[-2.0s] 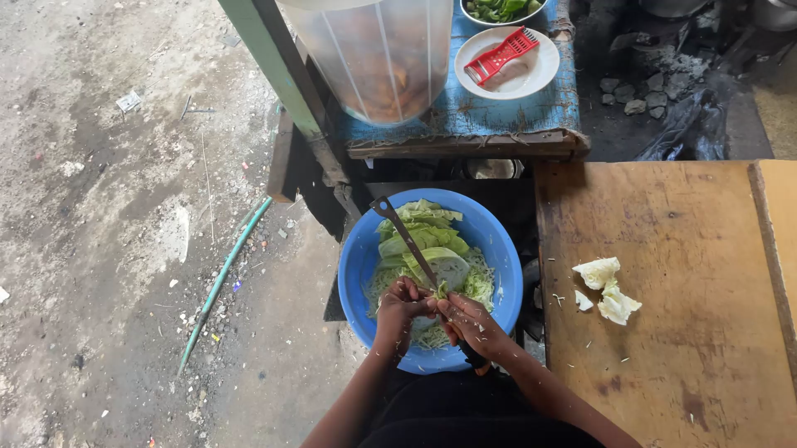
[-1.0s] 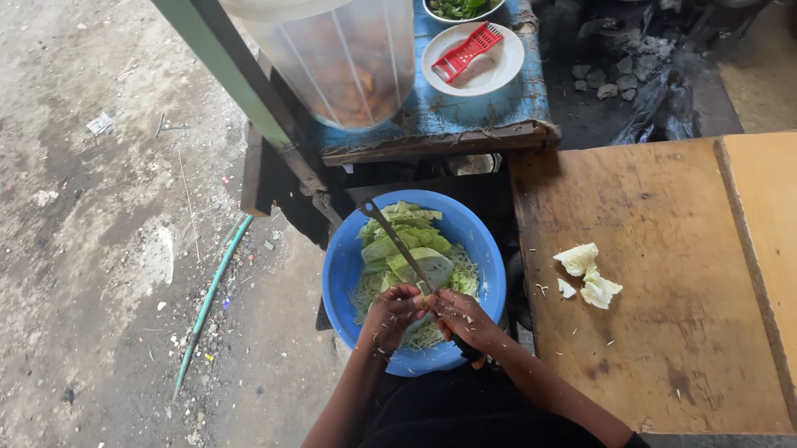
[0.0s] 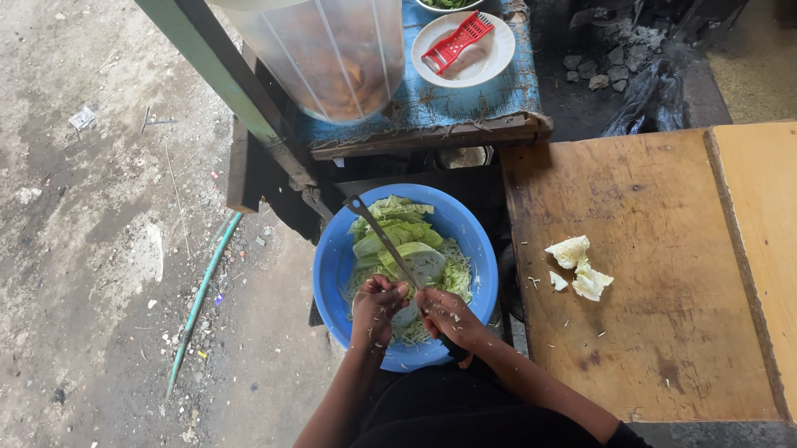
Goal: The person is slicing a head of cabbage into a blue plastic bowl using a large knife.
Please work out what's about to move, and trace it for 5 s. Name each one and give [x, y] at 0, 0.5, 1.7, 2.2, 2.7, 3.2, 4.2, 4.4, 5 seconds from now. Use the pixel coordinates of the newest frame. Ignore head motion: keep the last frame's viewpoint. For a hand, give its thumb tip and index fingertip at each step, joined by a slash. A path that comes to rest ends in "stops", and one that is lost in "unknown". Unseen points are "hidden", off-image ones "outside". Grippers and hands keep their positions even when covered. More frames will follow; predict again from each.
right hand: [420, 293]/[420, 314] [416, 299]/[404, 301] [421, 289]/[429, 321] [419, 295]/[407, 308] [428, 288]/[432, 330] [416, 294]/[403, 292] [420, 298]/[414, 312] [418, 298]/[409, 305] [423, 296]/[431, 329]

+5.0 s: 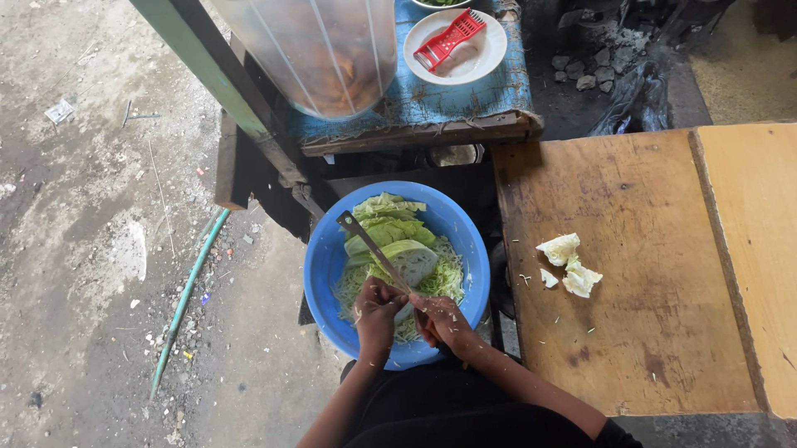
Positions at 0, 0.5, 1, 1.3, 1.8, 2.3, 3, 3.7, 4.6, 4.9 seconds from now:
large knife with black and orange handle: [398, 281] [430, 271] [440, 272] [473, 274] [470, 303] [465, 284] [399, 273] [386, 276] [366, 306] [386, 275]
large cabbage wedge: [400, 314] [388, 299] [394, 304] [366, 291] [345, 299] [359, 287] [387, 278] stops
left hand: [403, 296]/[386, 298] [358, 271]/[370, 279] [385, 290]/[373, 290] [347, 301]/[327, 292] [306, 311]/[296, 295] [314, 306]/[315, 283] [375, 275]/[369, 261] [342, 255]/[366, 269] [348, 257]/[366, 260] [351, 258]/[364, 261]
right hand: [417, 295]/[425, 329] [444, 300]/[443, 273] [460, 297]/[449, 271] [492, 294]/[466, 264] [505, 329]/[475, 299] [485, 317]/[480, 300] [403, 283]/[400, 297] [388, 294]/[383, 307] [377, 319]/[381, 338] [391, 289]/[391, 303]

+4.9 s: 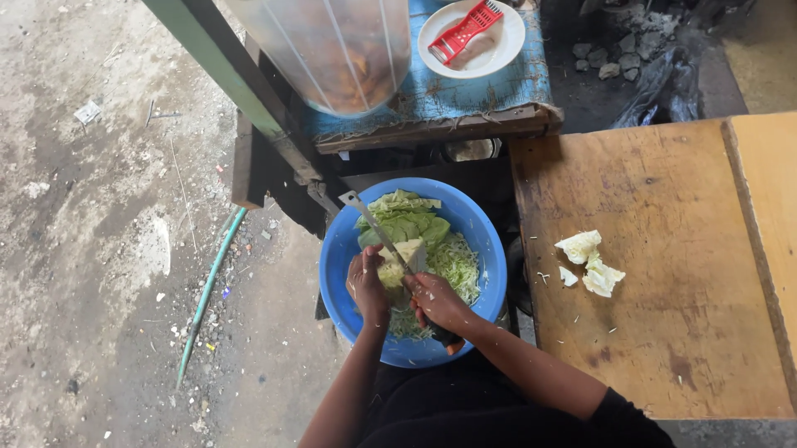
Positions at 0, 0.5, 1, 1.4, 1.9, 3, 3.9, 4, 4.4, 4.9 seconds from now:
large knife with black and orange handle: [402, 265] [383, 297] [388, 287] [404, 260] [383, 289] [385, 286] [390, 296] [397, 277] [386, 289] [386, 286]
right hand: [407, 279]/[407, 293] [396, 311]/[404, 329] [401, 296]/[404, 312] [409, 276]/[410, 291] [397, 298]/[402, 315] [396, 308]/[399, 324] [400, 299]/[406, 318] [401, 288]/[408, 310] [393, 302]/[397, 320] [398, 297]/[399, 315]

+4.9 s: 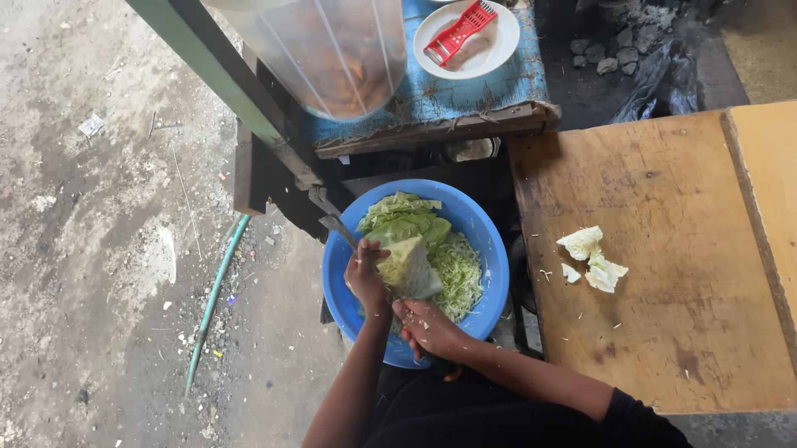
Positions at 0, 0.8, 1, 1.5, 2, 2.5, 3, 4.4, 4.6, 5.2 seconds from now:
large knife with black and orange handle: [386, 290] [389, 296] [421, 298] [433, 291] [403, 272] [398, 286] [399, 288] [409, 278] [403, 295] [407, 294]
large cabbage wedge: [402, 266] [399, 264] [424, 272] [435, 266] [406, 261] [406, 259] [409, 263] stops
left hand: [362, 240]/[375, 243] [353, 247]/[371, 254] [388, 244]/[400, 251] [398, 232]/[406, 238] [368, 231]/[381, 234] [360, 234]/[382, 255] [365, 238]/[382, 244] [388, 234]/[391, 243] [377, 236]/[385, 248] [372, 237]/[383, 240]
right hand: [398, 300]/[400, 319] [394, 303]/[401, 321] [423, 293]/[427, 308] [433, 295]/[435, 310] [412, 286]/[411, 294] [410, 296]/[416, 316] [410, 300]/[412, 315] [414, 298]/[418, 307] [412, 305]/[408, 312] [410, 304]/[414, 322]

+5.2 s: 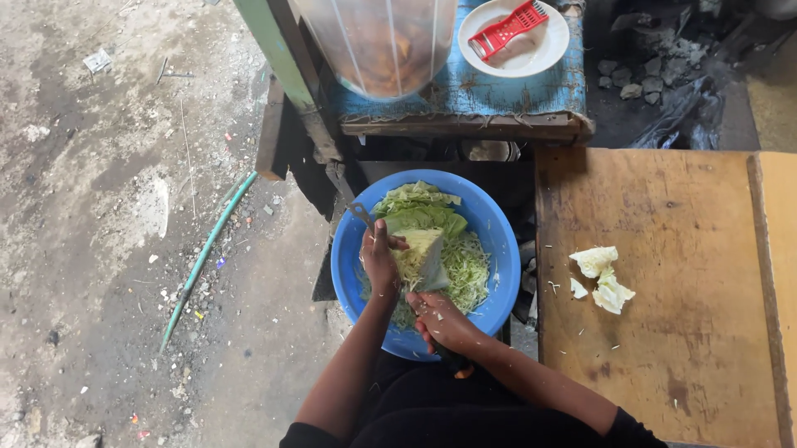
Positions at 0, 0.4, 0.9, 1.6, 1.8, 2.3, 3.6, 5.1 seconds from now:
large knife with black and orange handle: [406, 284] [426, 257] [404, 282] [394, 278] [396, 281] [395, 279] [415, 261] [383, 287]
large cabbage wedge: [417, 256] [414, 253] [414, 255] [410, 254] [409, 252] [410, 252] [387, 261] [395, 265]
left hand: [379, 221]/[388, 226] [385, 220]/[386, 216] [379, 218]/[384, 217] [370, 221]/[379, 235] [358, 224]/[376, 233] [378, 224]/[387, 236] [380, 251]/[357, 243] [373, 238]/[370, 244]
right hand: [408, 295]/[408, 313] [426, 271]/[428, 285] [409, 295]/[410, 313] [399, 300]/[404, 312] [407, 290]/[402, 300] [401, 290]/[405, 306] [407, 294]/[414, 273] [394, 299]/[400, 323]

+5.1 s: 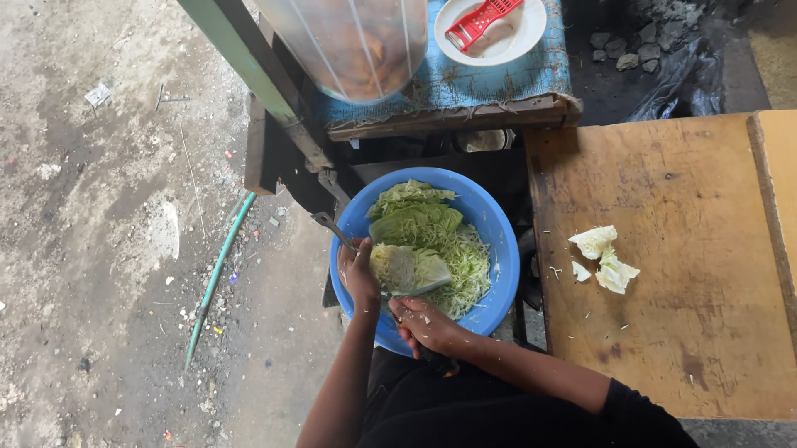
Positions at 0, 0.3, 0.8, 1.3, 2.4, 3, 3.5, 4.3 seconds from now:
large knife with black and orange handle: [381, 290] [393, 258] [392, 272] [384, 294] [400, 254] [384, 285] [393, 274] [425, 256]
left hand: [368, 242]/[367, 249] [364, 238]/[369, 241] [351, 239]/[368, 239] [360, 240]/[372, 235] [367, 226]/[375, 230] [365, 228]/[379, 230] [367, 231]/[378, 244] [351, 244]/[349, 240]
right hand: [393, 301]/[401, 324] [402, 276]/[407, 295] [395, 286]/[396, 303] [391, 305]/[395, 324] [408, 287]/[400, 278] [392, 291]/[395, 313] [396, 293]/[391, 297] [414, 282]/[422, 289]

